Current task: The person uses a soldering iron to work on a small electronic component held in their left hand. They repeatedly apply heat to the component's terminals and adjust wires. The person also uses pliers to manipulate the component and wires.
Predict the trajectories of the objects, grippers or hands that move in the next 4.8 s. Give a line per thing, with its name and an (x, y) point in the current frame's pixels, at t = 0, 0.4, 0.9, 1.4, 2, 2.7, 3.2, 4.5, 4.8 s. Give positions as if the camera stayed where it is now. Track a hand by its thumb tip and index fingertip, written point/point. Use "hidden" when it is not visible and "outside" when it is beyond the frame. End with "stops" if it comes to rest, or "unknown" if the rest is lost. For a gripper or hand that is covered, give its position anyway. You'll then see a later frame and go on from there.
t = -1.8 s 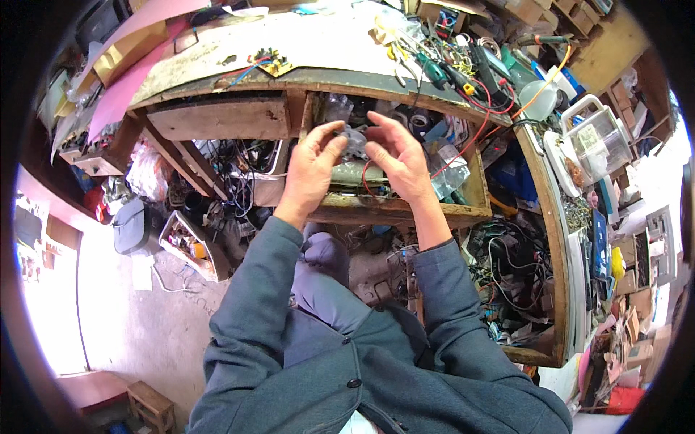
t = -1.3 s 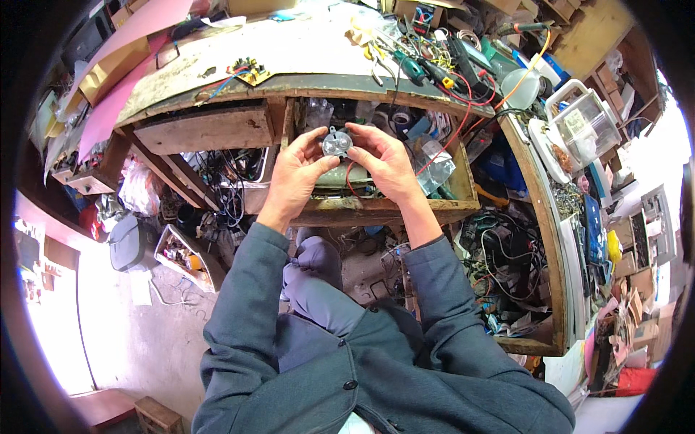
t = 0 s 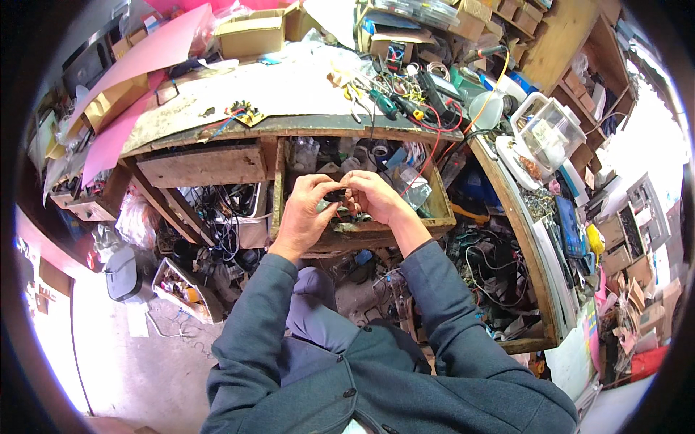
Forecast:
small round black and metal component: (336, 196) (309, 181) (307, 180) (305, 178) (309, 178) (308, 180) (308, 182) (312, 187) (314, 187)
metal needle-nose pliers: (357, 103) (362, 94) (368, 83) (373, 73) (359, 154) (349, 177) (343, 179) (346, 174) (340, 179)
left hand: (336, 206)/(339, 184) (321, 185)/(312, 178) (319, 182)/(311, 174) (320, 178)/(312, 171) (319, 182)/(314, 170) (322, 185)/(316, 170) (322, 186)/(315, 173) (328, 189)/(323, 176) (331, 191)/(325, 176)
right hand: (345, 179)/(343, 186) (350, 100)/(361, 100) (353, 106)/(366, 100) (376, 72)/(380, 81) (385, 174)/(391, 165) (373, 193)/(375, 184) (362, 192)/(365, 187) (372, 178)/(373, 174) (361, 181)/(366, 176)

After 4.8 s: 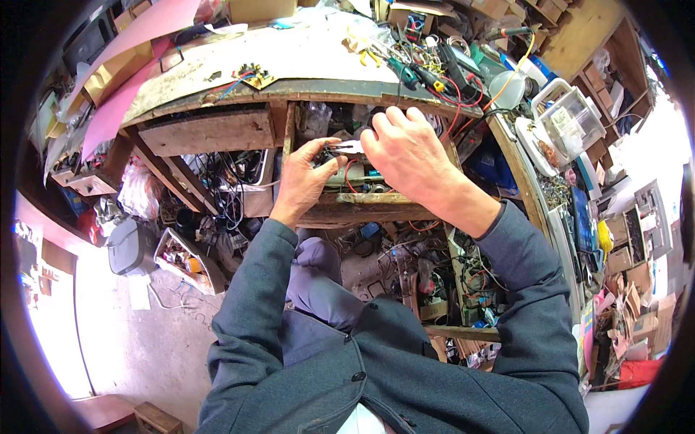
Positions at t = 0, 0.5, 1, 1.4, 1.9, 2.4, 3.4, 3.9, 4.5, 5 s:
small round black and metal component: (325, 155) (330, 161) (329, 157) (337, 161) (347, 151) (332, 150) (335, 156) (335, 159) (335, 156) (341, 160)
metal needle-nose pliers: (355, 146) (355, 148) (366, 145) (355, 142) (363, 140) (372, 146) (375, 149) (376, 148) (376, 145) (381, 145)
right hand: (377, 151)/(382, 145) (382, 145)/(386, 141) (388, 148)/(390, 140) (359, 163)/(365, 149) (360, 157)/(380, 163) (376, 160)/(394, 160) (398, 151)/(401, 149) (399, 149)/(402, 145) (397, 143)/(401, 140) (402, 140)/(407, 136)

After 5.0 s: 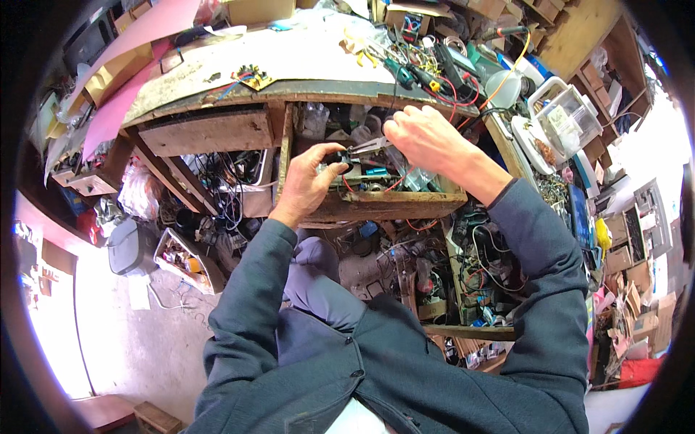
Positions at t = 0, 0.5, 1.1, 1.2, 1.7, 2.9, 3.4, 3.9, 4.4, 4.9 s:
small round black and metal component: (338, 158) (325, 145) (320, 138) stops
metal needle-nose pliers: (377, 143) (364, 78) stops
left hand: (342, 166)/(339, 149) (326, 143)/(321, 136) (313, 136)/(306, 132) (316, 138)/(310, 133) (311, 135)/(311, 120) (323, 146)/(317, 137) stops
right hand: (399, 139)/(403, 135) (371, 91)/(377, 83) (378, 151)/(383, 150) (391, 174)/(393, 166) (373, 172)/(372, 155) (368, 141)/(366, 129) (364, 141)/(362, 134) stops

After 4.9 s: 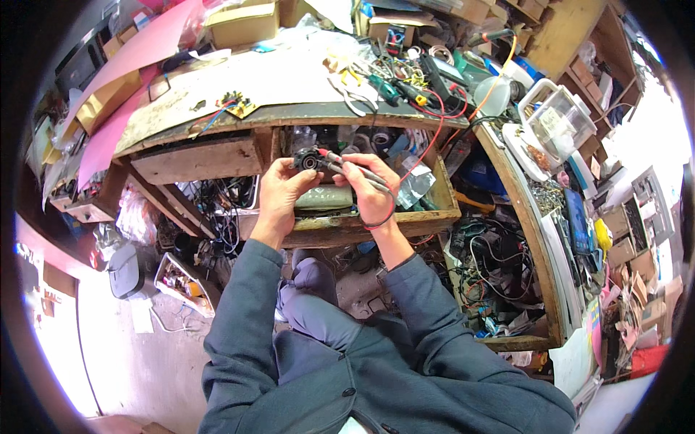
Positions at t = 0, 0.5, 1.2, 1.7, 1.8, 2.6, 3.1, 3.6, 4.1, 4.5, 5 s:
small round black and metal component: (308, 161) (306, 157) (315, 166) (311, 165) (311, 165) (307, 171) (297, 177) (308, 170) (317, 167) (306, 162) (276, 74)
red and black multimeter probes: (350, 168) (350, 166) (353, 167) (349, 170) (348, 171) (335, 179) (333, 184) (348, 180) (432, 53) (391, 63) hidden
left hand: (312, 171)/(305, 162) (310, 169)/(303, 160) (313, 174)/(301, 160) (311, 174)/(294, 154) (311, 175)/(294, 153) (315, 178)/(291, 152) (309, 179)/(289, 154) (310, 177)/(291, 153) (314, 175)/(297, 155) (308, 174)/(285, 155) (311, 176)/(283, 157)
right hand: (348, 166)/(346, 160) (351, 165)/(349, 158) (362, 168)/(361, 159) (354, 172)/(355, 165) (352, 172)/(353, 165) (337, 179)/(339, 174) (330, 183)/(334, 177) (346, 174)/(349, 168) (435, 62)/(429, 56) (315, 170)/(314, 147) (287, 75)/(292, 70)

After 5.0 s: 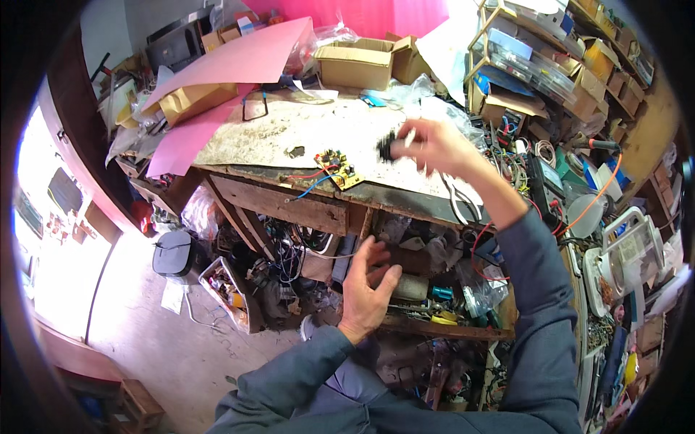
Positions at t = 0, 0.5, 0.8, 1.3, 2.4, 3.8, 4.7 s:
small round black and metal component: (388, 146) (383, 44) hidden hidden hidden hidden hidden
crumpled stained white tissue: hidden hidden hidden hidden (448, 132) (386, 267) (374, 255)
left hand: (397, 269)/(374, 238) (409, 278)/(398, 269) (410, 275)/(400, 270) (410, 265)/(402, 264) (395, 259)/(392, 254) (391, 256)/(393, 256) (382, 255)/(387, 253)
right hand: (399, 152)/(405, 146) (391, 36)/(395, 43) (348, 92)/(350, 96) (333, 173)/(337, 167) (451, 128)/(451, 124) (401, 252)/(402, 247) (389, 255)/(388, 246)

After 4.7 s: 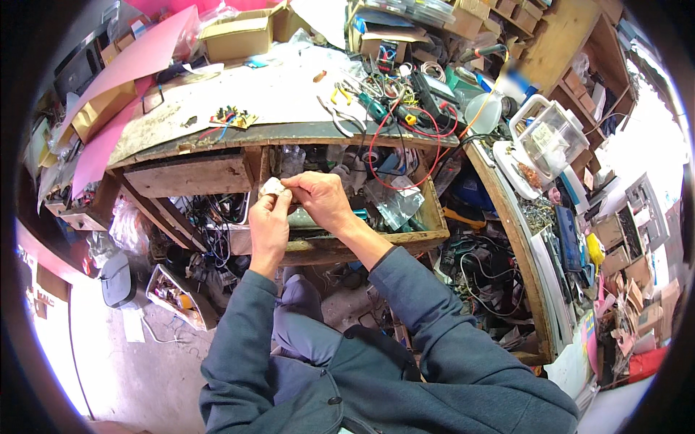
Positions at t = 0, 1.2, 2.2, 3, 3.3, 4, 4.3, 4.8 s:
crumpled stained white tissue: (273, 188) (305, 182) (310, 203) (309, 188) (311, 196) (307, 190) (315, 192) (322, 189)
left hand: (284, 192)/(291, 190) (300, 192)/(297, 185) (302, 184)/(301, 190) (303, 191)/(304, 183) (306, 193)/(307, 192) (309, 193)/(309, 193) (312, 194)/(312, 192) (317, 190)/(312, 205)
right hand: (290, 189)/(287, 181) (314, 190)/(311, 183) (307, 194)/(304, 180) (313, 190)/(305, 177) (316, 190)/(310, 184) (312, 188)/(308, 190) (318, 187)/(319, 194) (326, 181)/(326, 184)

